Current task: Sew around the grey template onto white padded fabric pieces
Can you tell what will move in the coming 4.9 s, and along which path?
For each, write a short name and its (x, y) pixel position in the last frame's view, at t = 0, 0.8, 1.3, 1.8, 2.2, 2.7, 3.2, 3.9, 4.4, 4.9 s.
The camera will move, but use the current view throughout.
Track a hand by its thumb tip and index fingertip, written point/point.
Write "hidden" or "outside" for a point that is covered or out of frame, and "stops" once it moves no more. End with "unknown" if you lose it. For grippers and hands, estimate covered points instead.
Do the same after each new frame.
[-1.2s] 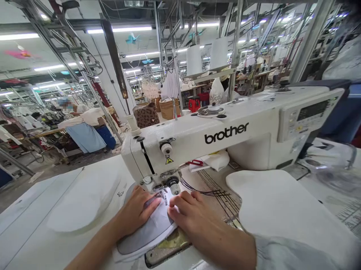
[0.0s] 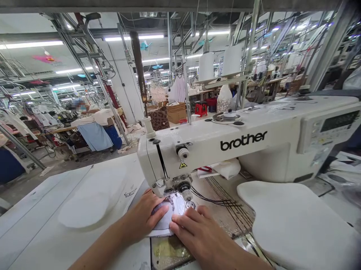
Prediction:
grey template: (151, 208) (149, 203) (147, 199) (146, 196) (142, 197) (139, 199) (139, 200) (135, 211) (133, 219) (129, 236)
white padded fabric piece: (160, 231) (161, 224) (161, 221) (161, 219) (160, 221) (161, 221) (161, 222) (163, 229) (159, 238) (167, 246)
left hand: (167, 206)/(167, 209) (168, 208)/(156, 217) (166, 204)/(157, 216) (166, 208)/(170, 210) (166, 208)/(169, 208) (166, 206)/(169, 210) (163, 210)/(171, 209) (161, 218)/(173, 214) (160, 218)/(174, 213) (162, 224)/(172, 212)
right hand: (181, 238)/(172, 227) (186, 241)/(174, 226) (184, 224)/(172, 219) (184, 221)/(172, 217) (186, 222)/(171, 216) (185, 221)/(171, 214) (183, 222)/(173, 217) (186, 222)/(176, 221) (188, 218)/(176, 217) (187, 219)/(176, 221)

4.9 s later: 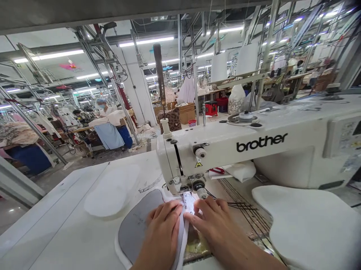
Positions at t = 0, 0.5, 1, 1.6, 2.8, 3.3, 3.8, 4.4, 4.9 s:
grey template: (146, 227) (145, 234) (147, 237) (150, 237) hidden (72, 239) stops
white padded fabric piece: (180, 240) (186, 244) (185, 253) (184, 252) hidden (161, 236) (154, 225) (152, 211) (151, 205)
right hand: (199, 217)/(189, 218) (197, 214)/(190, 217) (197, 221)/(192, 226) outside unknown

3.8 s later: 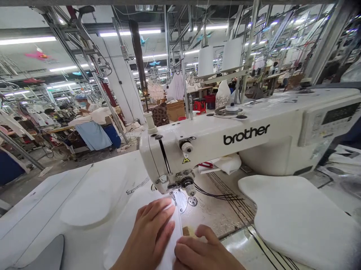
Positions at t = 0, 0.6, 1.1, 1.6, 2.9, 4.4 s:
white padded fabric piece: (141, 229) (140, 213) (138, 208) (137, 211) (135, 221) (139, 232)
left hand: (169, 221)/(176, 211) (167, 202)/(171, 202) (162, 220)/(171, 219) (165, 224)/(176, 224) (168, 219)/(180, 213) (168, 226)/(176, 210)
right hand: (180, 248)/(186, 267) (178, 231)/(181, 236) (181, 227)/(178, 226) (182, 222)/(183, 227) (193, 210)/(177, 214) (189, 231)/(191, 240)

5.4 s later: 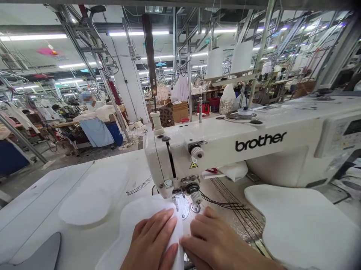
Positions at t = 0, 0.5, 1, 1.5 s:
left hand: (171, 239)/(177, 219) (170, 232)/(176, 214) (169, 223)/(175, 207) (170, 222)/(175, 207)
right hand: (188, 242)/(195, 253) (191, 236)/(196, 251) (191, 233)/(196, 246) (191, 233)/(195, 244)

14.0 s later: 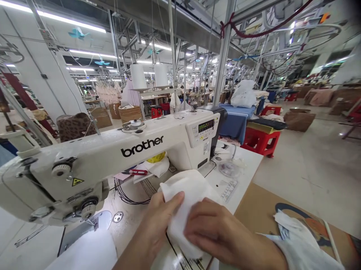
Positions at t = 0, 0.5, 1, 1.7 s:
white padded fabric piece: (185, 208) (129, 262) outside outside

